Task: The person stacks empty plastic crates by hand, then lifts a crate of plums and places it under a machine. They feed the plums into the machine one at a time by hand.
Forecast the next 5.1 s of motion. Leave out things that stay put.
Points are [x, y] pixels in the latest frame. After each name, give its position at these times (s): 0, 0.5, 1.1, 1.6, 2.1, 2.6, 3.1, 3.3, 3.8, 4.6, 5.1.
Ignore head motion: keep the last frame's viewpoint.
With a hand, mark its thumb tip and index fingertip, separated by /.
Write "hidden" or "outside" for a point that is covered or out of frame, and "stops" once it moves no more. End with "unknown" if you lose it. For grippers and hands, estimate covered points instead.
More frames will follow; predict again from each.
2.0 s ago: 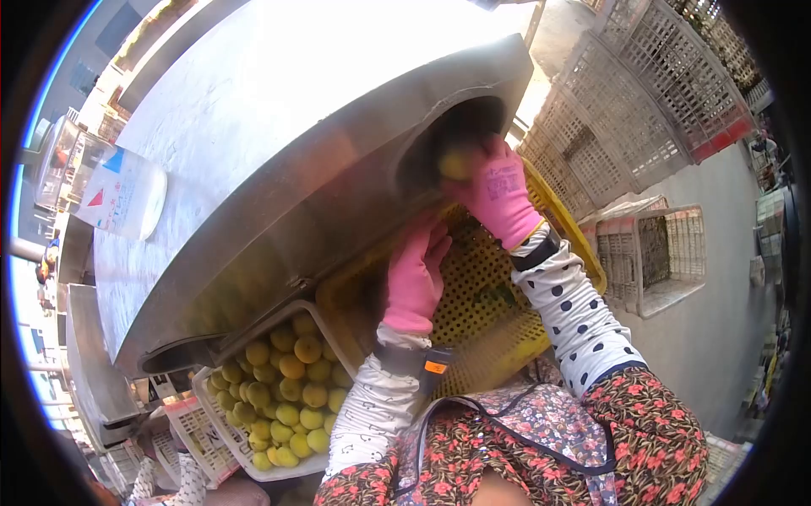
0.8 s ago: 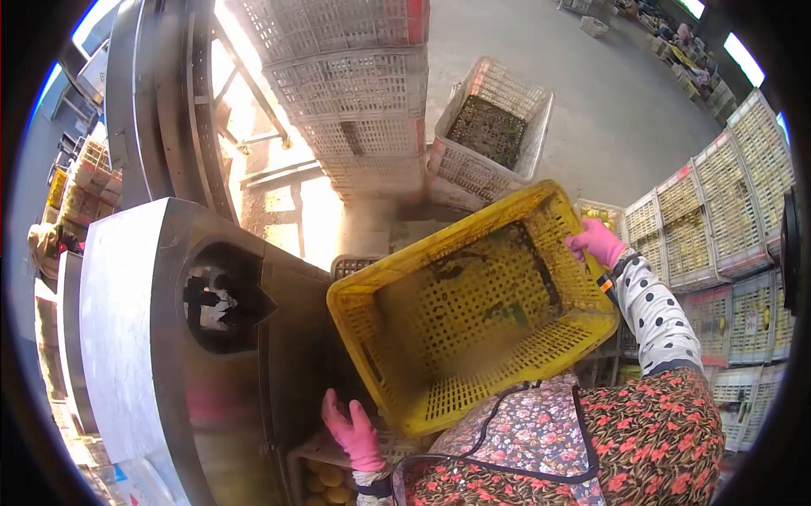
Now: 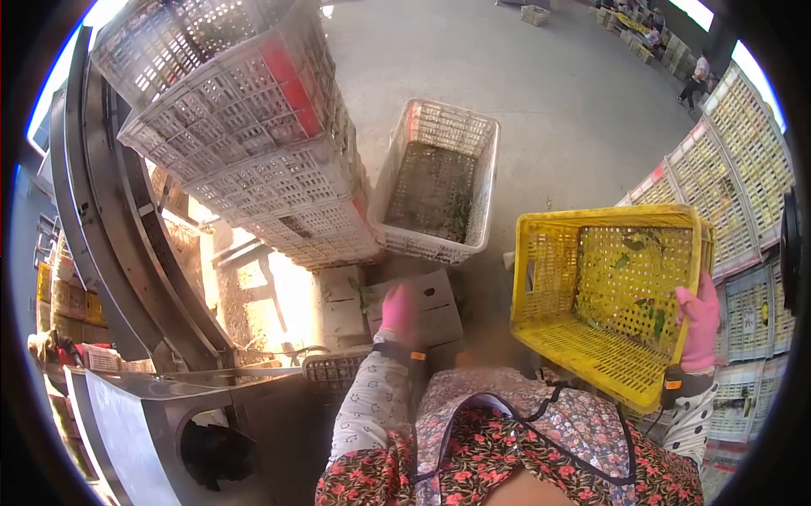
yellow plastic crate: [611, 299] [520, 147] [465, 128] [426, 101] [412, 94] [400, 119] [403, 117] [403, 118] [389, 111] [399, 87] [396, 89]
empty white crate with red trim: [437, 181] [423, 201] [428, 188] [413, 168] [418, 203] [444, 173] [444, 170] [442, 175] [439, 165] [422, 152] [421, 151]
left hand: [412, 290]/[408, 286] [395, 236]/[404, 250] [409, 234]/[418, 237] [399, 194]/[401, 197] [402, 179]/[405, 181] [388, 178]/[393, 182] [385, 172]/[391, 181] [380, 177]/[387, 184] [376, 184]/[375, 183] [363, 162]/[359, 162] [364, 166]/[364, 173]
right hand: [684, 290]/[690, 263] [604, 68]/[604, 77] [466, 34]/[474, 40] [396, 47]/[404, 49] [381, 48]/[392, 44] [519, 253]/[522, 255] [509, 254]/[511, 256] [505, 256]/[508, 256] [481, 252]/[481, 256] [455, 203]/[459, 210] [447, 211]/[453, 214]

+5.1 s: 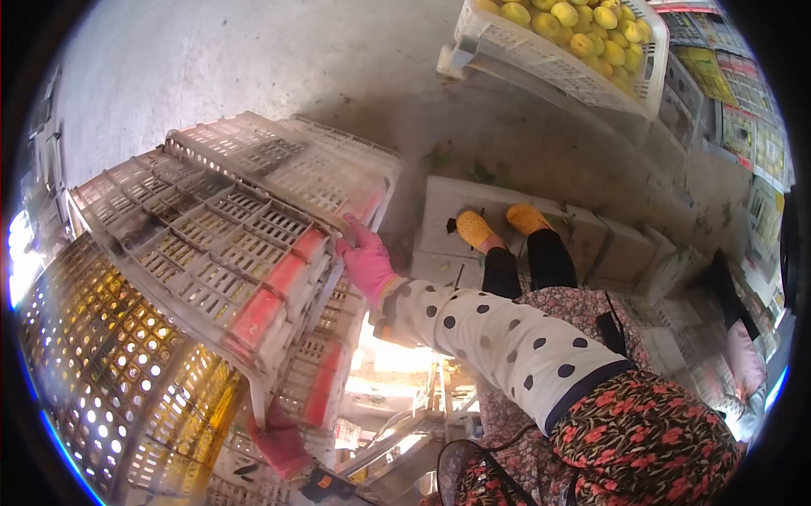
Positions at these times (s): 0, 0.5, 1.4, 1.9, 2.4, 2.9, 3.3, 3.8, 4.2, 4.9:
yellow plastic crate: [127, 379] [129, 379] [148, 388] [149, 382] [156, 386] [151, 380] [153, 377] [168, 412] stops
empty white crate with red trim: [215, 259] [217, 256] [222, 257] [222, 248] [216, 249] [212, 242] [202, 249] [268, 343] stops
left hand: [249, 416]/[256, 395] [254, 416]/[257, 397] [294, 418]/[273, 418] [293, 428]/[294, 411] [290, 406]/[272, 404] [283, 405]/[278, 401] [265, 414]/[274, 394] [462, 454]/[461, 452] [522, 441]/[526, 439] [520, 441]/[513, 432]
right hand: [335, 244]/[345, 216] [337, 248]/[346, 221] [345, 255]/[339, 209] [348, 253]/[341, 211] [343, 239]/[327, 205] [337, 241]/[326, 214] [355, 265]/[361, 219] [454, 347]/[432, 314] [447, 397]/[434, 369] [482, 449]/[465, 432]

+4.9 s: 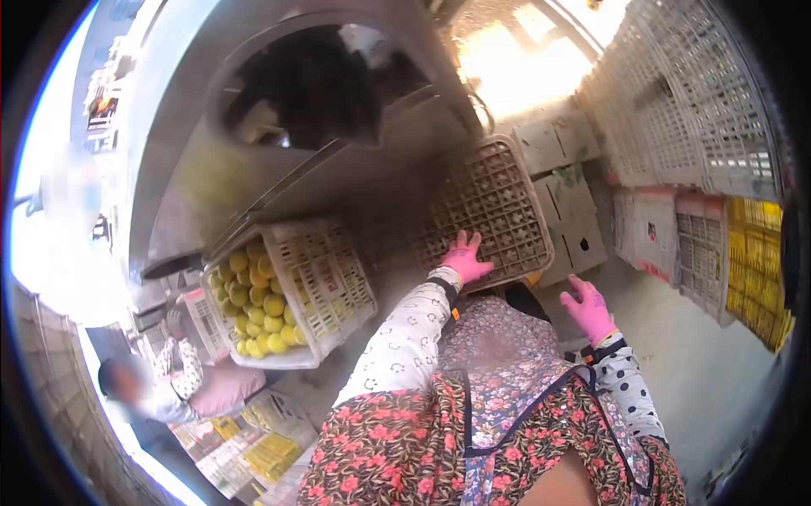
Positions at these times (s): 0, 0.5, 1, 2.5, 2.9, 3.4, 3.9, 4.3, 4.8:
white crate of plums: [285, 297] [285, 297] [291, 287] [387, 261] stops
yellow-green plum: hidden hidden hidden [419, 283] [419, 283] [360, 288] [312, 141] hidden hidden
yellow-green plum: hidden hidden hidden hidden hidden hidden hidden [378, 263] [298, 150]
yellow-green plum: hidden hidden hidden hidden hidden [281, 303] [287, 295] [293, 288] [287, 288]
left hand: [491, 267]/[474, 233] [245, 360]/[225, 361] [250, 363]/[253, 358] [276, 310]/[278, 305] [325, 317]/[299, 280] [268, 294]/[291, 279] [337, 285]/[341, 245] [295, 273]/[315, 247] [262, 245]/[302, 247]
right hand: [564, 298]/[573, 278] [322, 309]/[332, 290] [279, 293]/[291, 290] [501, 230]/[513, 218] [422, 304]/[430, 252] [336, 297]/[367, 249] [292, 147]/[306, 112] [376, 277]/[391, 228] [290, 175]/[314, 121]

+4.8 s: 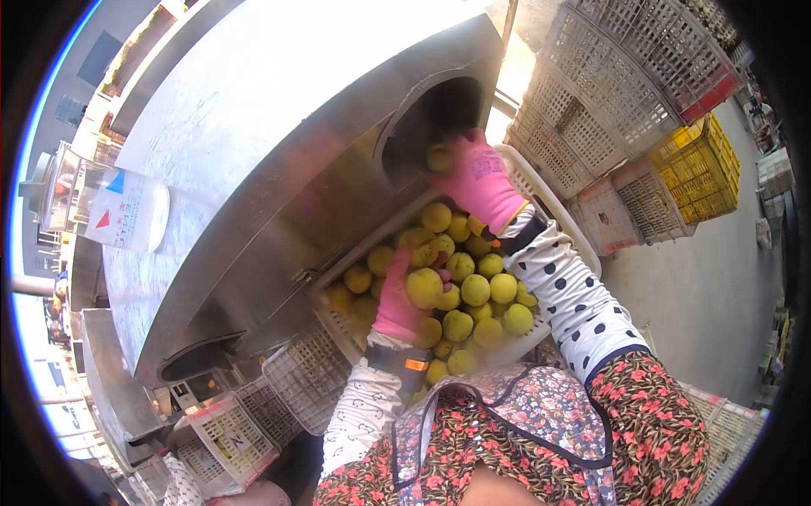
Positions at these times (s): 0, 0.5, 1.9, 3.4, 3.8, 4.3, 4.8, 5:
yellow-green plum: [424, 287] [416, 229] hidden hidden hidden hidden hidden hidden
yellow-green plum: hidden hidden hidden [435, 158] [411, 119] hidden hidden hidden
yellow-green plum: hidden hidden hidden hidden [409, 243] [429, 223] [425, 156] hidden
yellow-green plum: hidden hidden hidden hidden [410, 287] [418, 276] [412, 243] [413, 234]
left hand: [398, 249]/[432, 246] [429, 250]/[381, 199] [425, 301]/[413, 261] [415, 295]/[402, 274] [390, 240]/[424, 254] [416, 238]/[427, 208] [432, 248]/[412, 226] [428, 242]/[409, 223]
right hand: [435, 176]/[451, 138] [415, 260]/[416, 206] [434, 172]/[456, 150] [433, 178]/[442, 135] [408, 143]/[425, 103] [428, 252]/[440, 196] [417, 169]/[434, 138] [401, 137]/[416, 105]

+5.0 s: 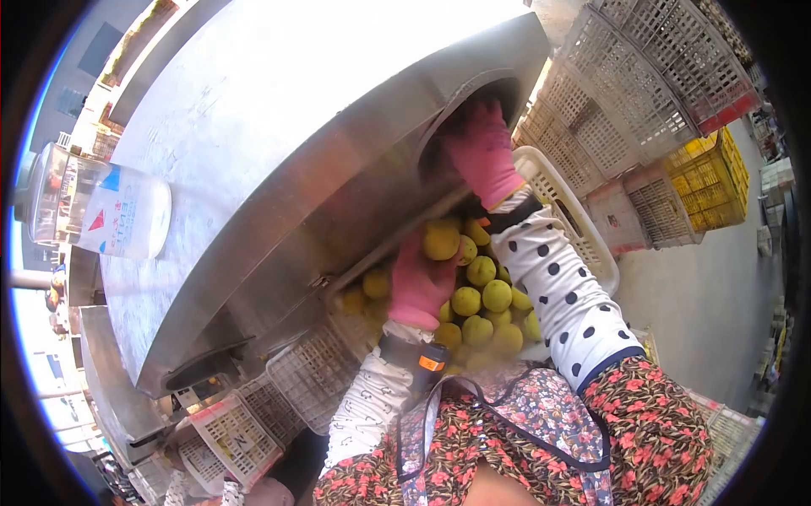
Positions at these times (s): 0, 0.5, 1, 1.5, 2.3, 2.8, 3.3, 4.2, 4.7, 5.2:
yellow-green plum: hidden hidden [514, 203] [476, 168] hidden hidden hidden hidden hidden hidden
yellow-green plum: hidden hidden hidden hidden [484, 199] [467, 153] hidden hidden hidden hidden
yellow-green plum: hidden hidden hidden hidden hidden [449, 258] [468, 194] hidden hidden hidden
yellow-green plum: hidden [495, 296] [495, 296] [496, 295] [497, 296] [451, 299] [459, 274] hidden hidden hidden
left hand: [456, 247]/[437, 228] [491, 305]/[479, 278] [491, 323]/[475, 289] [503, 311]/[479, 287] [503, 313]/[493, 279] [436, 259]/[461, 264] [427, 217]/[474, 238] [422, 270]/[422, 256] [418, 304]/[407, 269] [417, 313]/[405, 284]
right hand: [432, 135]/[449, 101] [442, 131]/[459, 102] [510, 220]/[521, 187] [472, 188]/[475, 145] [479, 214]/[493, 186] [452, 171]/[464, 146] [451, 210]/[471, 157] [454, 126]/[470, 108] [470, 195]/[489, 154] [442, 226]/[457, 205]

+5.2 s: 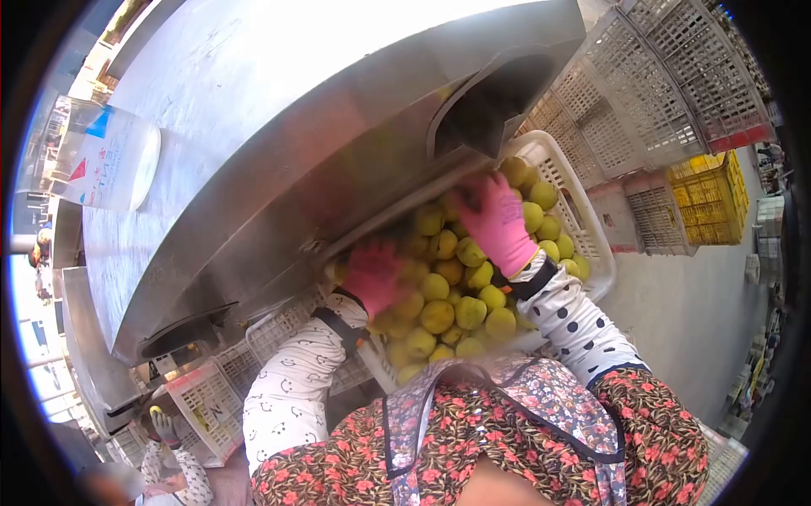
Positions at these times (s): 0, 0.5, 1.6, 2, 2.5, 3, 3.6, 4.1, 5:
yellow-orange plum: hidden hidden [507, 159] [491, 136] [476, 90] hidden hidden hidden hidden
yellow-green plum: hidden hidden hidden hidden hidden [446, 281] [465, 202] [477, 167] hidden
yellow-green plum: hidden hidden hidden hidden hidden [421, 276] [413, 205] [453, 220] [486, 128]
yellow-green plum: hidden hidden [454, 337] [455, 339] [455, 333] [415, 318] [443, 256] [470, 263] [456, 230]
left hand: [412, 289]/[401, 257] [438, 258]/[418, 241] [460, 362]/[458, 320] [462, 362]/[461, 321] [464, 351]/[460, 318] [408, 287]/[439, 266] [397, 209]/[440, 195] [406, 206]/[477, 206] [483, 227]/[463, 200]
right hand: [450, 199]/[468, 179] [483, 170]/[520, 128] [505, 187]/[505, 121] [484, 154]/[493, 110] [472, 127]/[500, 94] [495, 184]/[521, 136] [471, 226]/[481, 171] [477, 194]/[485, 144] [471, 139]/[496, 116]

